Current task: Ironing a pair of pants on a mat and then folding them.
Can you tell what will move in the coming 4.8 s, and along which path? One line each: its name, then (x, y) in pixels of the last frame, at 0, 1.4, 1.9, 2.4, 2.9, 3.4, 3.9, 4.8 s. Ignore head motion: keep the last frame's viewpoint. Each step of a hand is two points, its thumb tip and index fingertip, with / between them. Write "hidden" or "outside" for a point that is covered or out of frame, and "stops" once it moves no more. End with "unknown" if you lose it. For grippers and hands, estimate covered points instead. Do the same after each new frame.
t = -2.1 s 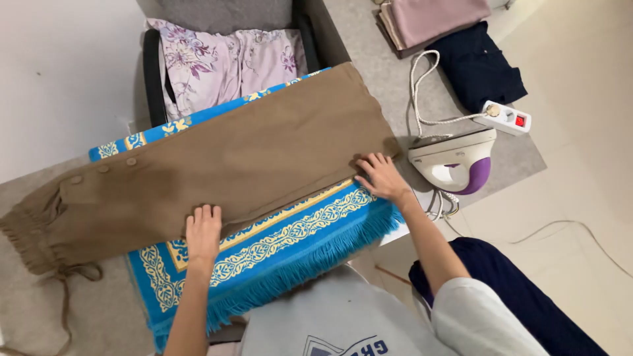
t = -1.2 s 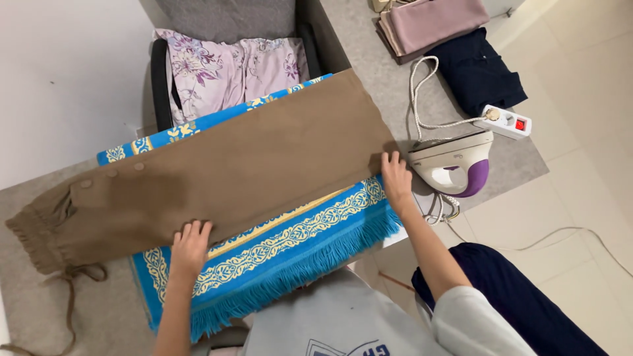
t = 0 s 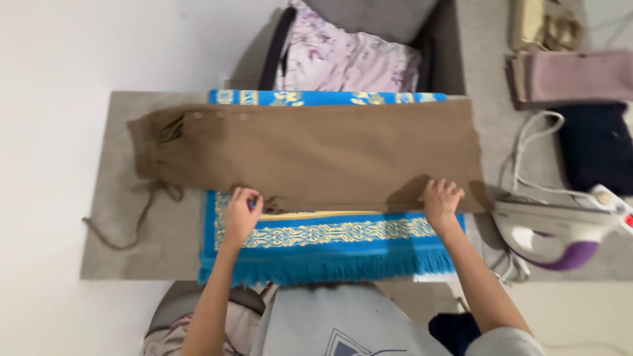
brown drawstring pants: (316, 158) (299, 165) (300, 160) (298, 161) (299, 160) (306, 161) (303, 163) (300, 159)
left hand: (260, 200)/(256, 195) (147, 137)/(130, 131) (170, 110)/(159, 114) (173, 132)/(177, 135) (189, 143)/(193, 139) (216, 147)/(222, 148) (225, 140)/(236, 152) (196, 132)/(190, 136)
right hand: (432, 199)/(435, 185) (271, 125)/(267, 109) (278, 112)/(283, 108) (195, 141)/(178, 134) (188, 139)/(176, 135) (186, 136)/(176, 130) (194, 164)/(186, 140) (205, 165)/(202, 138)

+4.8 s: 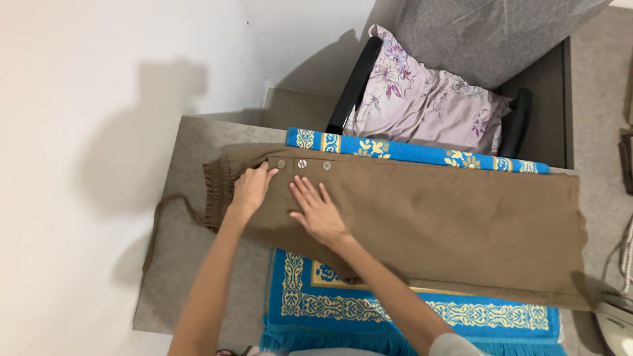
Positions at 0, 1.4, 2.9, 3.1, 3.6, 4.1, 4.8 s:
brown drawstring pants: (396, 222) (402, 231) (382, 220) (384, 217) (393, 214) stops
left hand: (277, 170)/(268, 172) (223, 201)/(208, 209) (440, 202)/(441, 184) (457, 182)/(466, 166) (482, 167)/(483, 158) (494, 217)/(502, 187) (467, 285)/(474, 254)
right hand: (290, 217)/(290, 185) (289, 255)/(287, 225) (534, 205)/(562, 197) (554, 193)/(583, 189) (586, 180)/(591, 182) (562, 234)/(585, 220) (575, 284)/(593, 273)

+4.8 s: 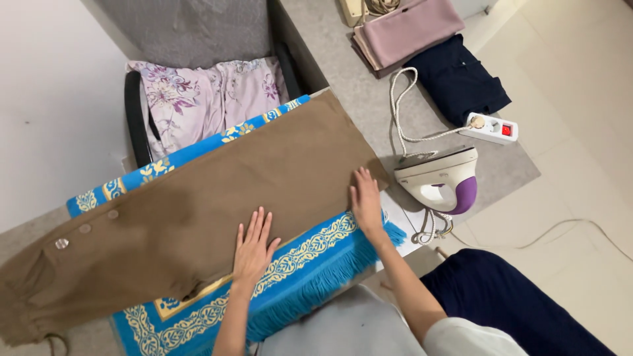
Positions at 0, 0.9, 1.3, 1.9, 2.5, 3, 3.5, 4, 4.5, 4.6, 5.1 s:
white and purple iron: (439, 181) (430, 157) (351, 191) (345, 183) (343, 144) (347, 117) (350, 116) (352, 154) (339, 140) (338, 153) (314, 130)
left hand: (279, 239)/(269, 212) (303, 239)/(295, 213) (296, 230)/(269, 207) (295, 232)/(272, 207) (297, 207)/(270, 179) (303, 211)/(275, 179) (302, 215)/(277, 179) (300, 213)/(275, 178) (296, 216)/(275, 180) stops
right hand: (353, 186)/(358, 170) (449, 170)/(460, 171) (350, 192)/(373, 176) (343, 188)/(361, 170) (337, 127)/(358, 127) (339, 91)/(360, 93) (346, 89)/(366, 90) (346, 134)/(369, 135) (330, 122)/(352, 118) (330, 141)/(349, 132) (297, 113)/(318, 106)

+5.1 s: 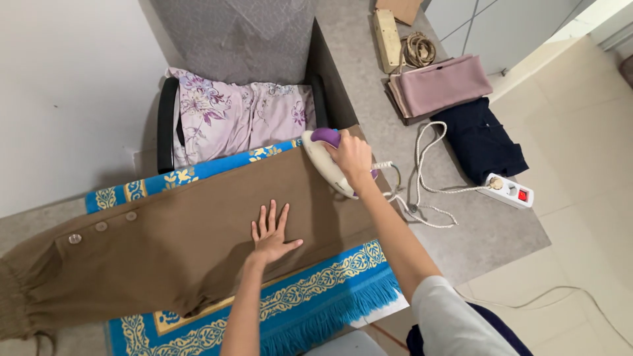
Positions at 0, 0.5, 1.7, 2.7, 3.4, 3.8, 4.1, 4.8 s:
white and purple iron: (333, 160) (317, 182) (304, 172) (256, 177) (223, 194) (205, 217) (193, 220) (249, 221)
left hand: (302, 245)/(286, 205) (266, 242)/(252, 216) (267, 245)/(252, 218) (263, 259)/(251, 229) (240, 276)/(198, 250) (208, 278)/(172, 265) (190, 289)/(168, 271) (192, 286)/(175, 273)
right hand: (321, 143)/(343, 140) (307, 170)/(329, 163) (297, 172)/(308, 152) (245, 175)/(264, 156) (204, 188)/(227, 171) (191, 219)/(210, 195) (171, 221)/(194, 199) (234, 215)/(255, 196)

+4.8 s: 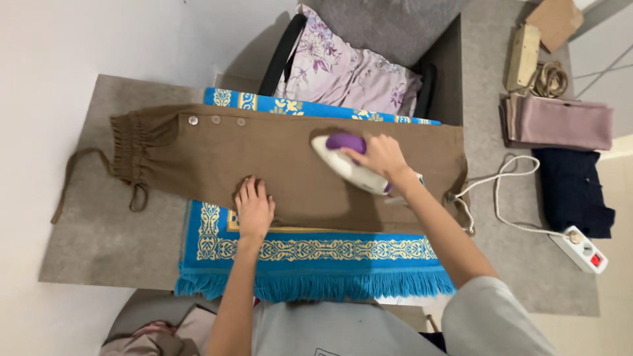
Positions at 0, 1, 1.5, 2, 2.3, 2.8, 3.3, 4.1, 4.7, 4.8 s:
white and purple iron: (351, 163) (385, 212) (408, 174) (454, 145) (430, 129) (415, 121) (375, 122) (405, 124) (388, 142) (410, 132)
left hand: (271, 197)/(262, 180) (317, 235)/(313, 204) (331, 206)/(320, 186) (386, 222)/(391, 211) (388, 226)/(393, 221) (341, 176)/(326, 147) (341, 178)/(316, 145) (340, 181)/(316, 149) (340, 188)/(314, 146) (341, 187)/(315, 145)
right hand: (343, 152)/(364, 144) (383, 216)/(402, 202) (408, 165)/(430, 163) (451, 126)/(462, 122) (432, 111)/(442, 115) (411, 102)/(428, 110) (365, 104)/(382, 108) (397, 108)/(407, 105) (378, 125)/(395, 132) (402, 116)/(413, 120)

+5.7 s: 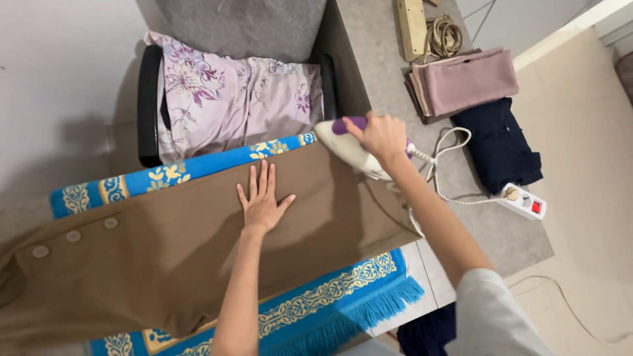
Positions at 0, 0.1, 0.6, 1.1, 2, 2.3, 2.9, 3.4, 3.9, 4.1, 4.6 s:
white and purple iron: (356, 146) (360, 150) (367, 161) (362, 163) (339, 223) (330, 210) (337, 243) (377, 231) (309, 251) (292, 250) (268, 293)
left hand: (294, 197)/(271, 164) (294, 198)/(271, 165) (294, 197)/(270, 163) (295, 196)/(271, 163) (286, 231)/(271, 207) (285, 238)/(267, 215) (276, 241)/(253, 220) (271, 243)/(251, 222) (232, 273)/(207, 254) (222, 286)/(197, 268) (171, 333)/(154, 325)
right hand: (341, 125)/(368, 127) (347, 118)/(374, 130) (362, 122)/(384, 139) (353, 128)/(375, 142) (325, 202)/(352, 203) (306, 188)/(333, 186) (316, 229)/(337, 223) (370, 233)/(384, 217) (293, 263)/(310, 237) (267, 247)/(291, 229) (252, 312)/(270, 279)

